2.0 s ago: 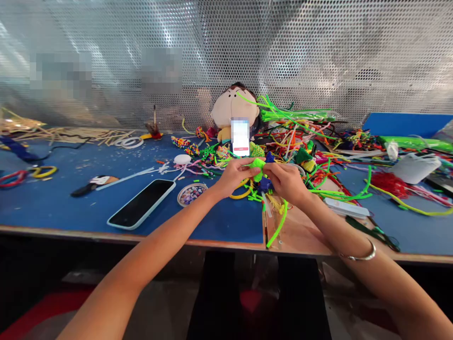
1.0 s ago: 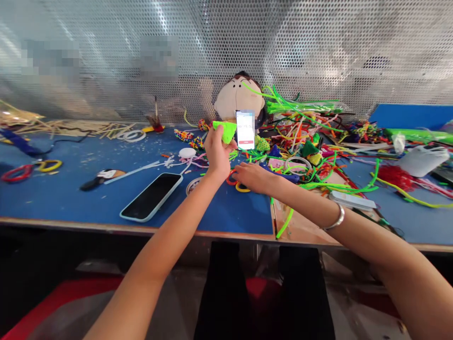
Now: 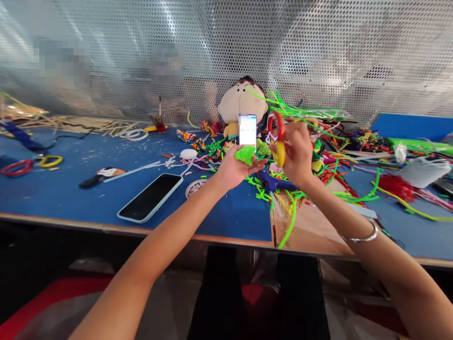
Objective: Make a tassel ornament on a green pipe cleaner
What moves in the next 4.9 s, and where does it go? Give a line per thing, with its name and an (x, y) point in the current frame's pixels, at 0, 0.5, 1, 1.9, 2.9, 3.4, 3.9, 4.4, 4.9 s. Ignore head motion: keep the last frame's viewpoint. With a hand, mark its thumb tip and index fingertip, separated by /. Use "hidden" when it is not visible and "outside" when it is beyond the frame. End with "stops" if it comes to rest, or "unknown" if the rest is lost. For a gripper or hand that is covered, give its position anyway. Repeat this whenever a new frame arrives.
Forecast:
green woven pipe cleaner ornament: (246, 155) (242, 154) (243, 157) (259, 170) (262, 151) (255, 148) stops
large red and yellow scissors: (260, 155) (269, 153) (260, 166) (272, 170) (305, 142) (300, 156) (299, 157) (294, 160) (306, 153)
left hand: (244, 145)/(252, 147) (245, 146)/(251, 149) (244, 145)/(254, 150) (262, 158)/(268, 168) (260, 147)/(266, 144) (259, 154)/(259, 132) (261, 154)/(258, 132) (261, 153)/(256, 131) (263, 155)/(260, 136)

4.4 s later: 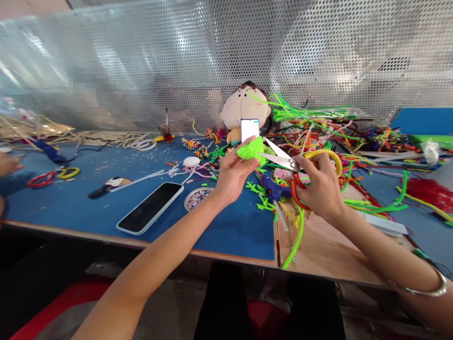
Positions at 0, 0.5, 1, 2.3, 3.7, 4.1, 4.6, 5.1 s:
green woven pipe cleaner ornament: (252, 150) (254, 152) (250, 151) (253, 152) (256, 161) (249, 159) (250, 163) (250, 158)
large red and yellow scissors: (296, 166) (308, 159) (297, 165) (294, 169) (302, 167) (291, 172) (290, 175) (297, 169)
left hand: (258, 160)/(253, 135) (260, 162)/(258, 141) (257, 161)/(254, 136) (258, 161)/(257, 137) (256, 150)/(266, 161) (253, 161)/(254, 158) (252, 167)/(254, 160) (253, 163)/(250, 159)
right hand: (292, 175)/(290, 160) (295, 170)/(298, 150) (295, 173)/(291, 156) (288, 177)/(287, 164) (296, 172)/(297, 155) (284, 181)/(284, 166) (279, 186)/(283, 170) (289, 176)/(292, 161)

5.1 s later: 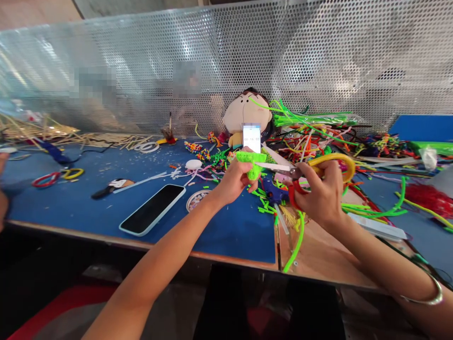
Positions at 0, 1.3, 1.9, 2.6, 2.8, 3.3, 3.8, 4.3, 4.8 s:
large red and yellow scissors: (298, 173) (289, 178) (289, 179) (288, 183) (288, 185) (287, 185) (289, 181) (304, 166) (300, 168)
left hand: (255, 167)/(252, 163) (258, 167)/(254, 163) (256, 167)/(252, 161) (256, 162)/(255, 152) (256, 163)/(253, 149) (255, 162)/(252, 148) (257, 160)/(252, 150) (261, 161)/(258, 158) (261, 164)/(258, 154)
right hand: (290, 180)/(293, 166) (278, 190)/(281, 172) (274, 194)/(279, 174) (273, 198)/(274, 180) (273, 200)/(275, 186) (271, 201)/(271, 181) (274, 196)/(276, 175) (300, 175)/(297, 156) (298, 180)/(290, 162)

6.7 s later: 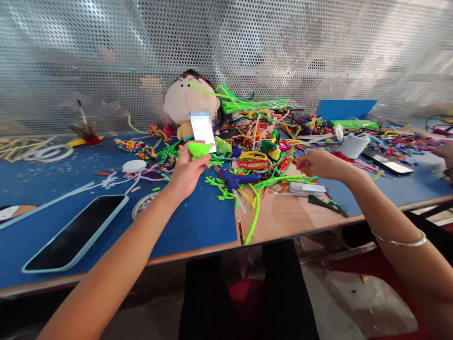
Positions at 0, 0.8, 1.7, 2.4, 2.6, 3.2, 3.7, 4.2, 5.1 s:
green woven pipe cleaner ornament: (199, 149) (213, 157) (212, 156) (217, 160) (219, 161) (222, 165) (218, 162) (217, 158) (213, 156)
yellow tassel: (246, 195) (244, 195) (276, 197) (283, 218) (283, 218) (252, 205) (236, 194) (233, 189) (231, 193)
dark green tassel: (326, 203) (326, 203) (326, 203) (326, 203) (326, 203) (326, 203) (326, 203) (326, 203) (317, 200)
left hand: (212, 157)/(204, 146) (222, 163)/(219, 153) (223, 162)/(219, 153) (225, 167)/(223, 158) (227, 168)/(226, 160) (225, 166)/(232, 163) (228, 164)/(233, 156) (219, 157)/(219, 151) (216, 157)/(216, 150)

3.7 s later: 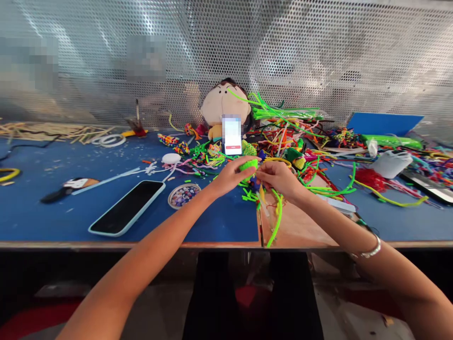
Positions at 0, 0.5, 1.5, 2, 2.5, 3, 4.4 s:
green woven pipe cleaner ornament: (249, 165) (248, 162) (246, 160) (247, 161) (245, 157) (237, 149) (212, 176)
yellow tassel: (263, 197) (260, 193) (257, 196) (257, 196) (257, 196) (257, 196) (256, 175)
dark green tassel: (362, 222) (362, 222) (346, 217) (275, 186) (248, 174) (243, 171) hidden
left hand: (258, 168)/(262, 162) (252, 161)/(250, 155) (249, 161)/(248, 154) (250, 161)/(249, 153) (249, 158)/(250, 147) (239, 148)/(242, 137) (257, 171)/(256, 179)
right hand: (253, 173)/(258, 179) (248, 172)/(252, 174) (351, 206)/(353, 213) (267, 175)/(263, 177) (247, 167)/(258, 154) (237, 162)/(239, 152) (260, 168)/(259, 172)

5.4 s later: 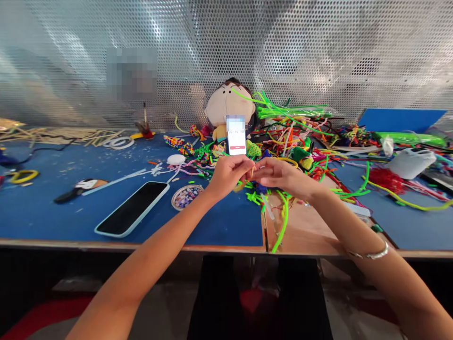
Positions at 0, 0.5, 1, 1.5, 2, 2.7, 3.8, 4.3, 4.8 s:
yellow tassel: (241, 184) (248, 192) (253, 193) (260, 189) (262, 191) (251, 198) (262, 170) (257, 175) (258, 194)
left hand: (258, 160)/(251, 174) (257, 163)/(246, 183) (253, 163)/(241, 183) (258, 167)/(256, 174) (262, 170)/(256, 174) (268, 166)/(259, 171) (263, 175)/(262, 182) (257, 176)/(257, 184) (256, 174)/(259, 176)
right hand: (258, 184)/(256, 173) (252, 185)/(254, 185) (252, 187)/(259, 191) (256, 176)/(263, 185) (258, 174)/(262, 171) (265, 164)/(264, 165) (266, 169)/(264, 171) (263, 176)/(258, 180) (264, 174)/(262, 179)

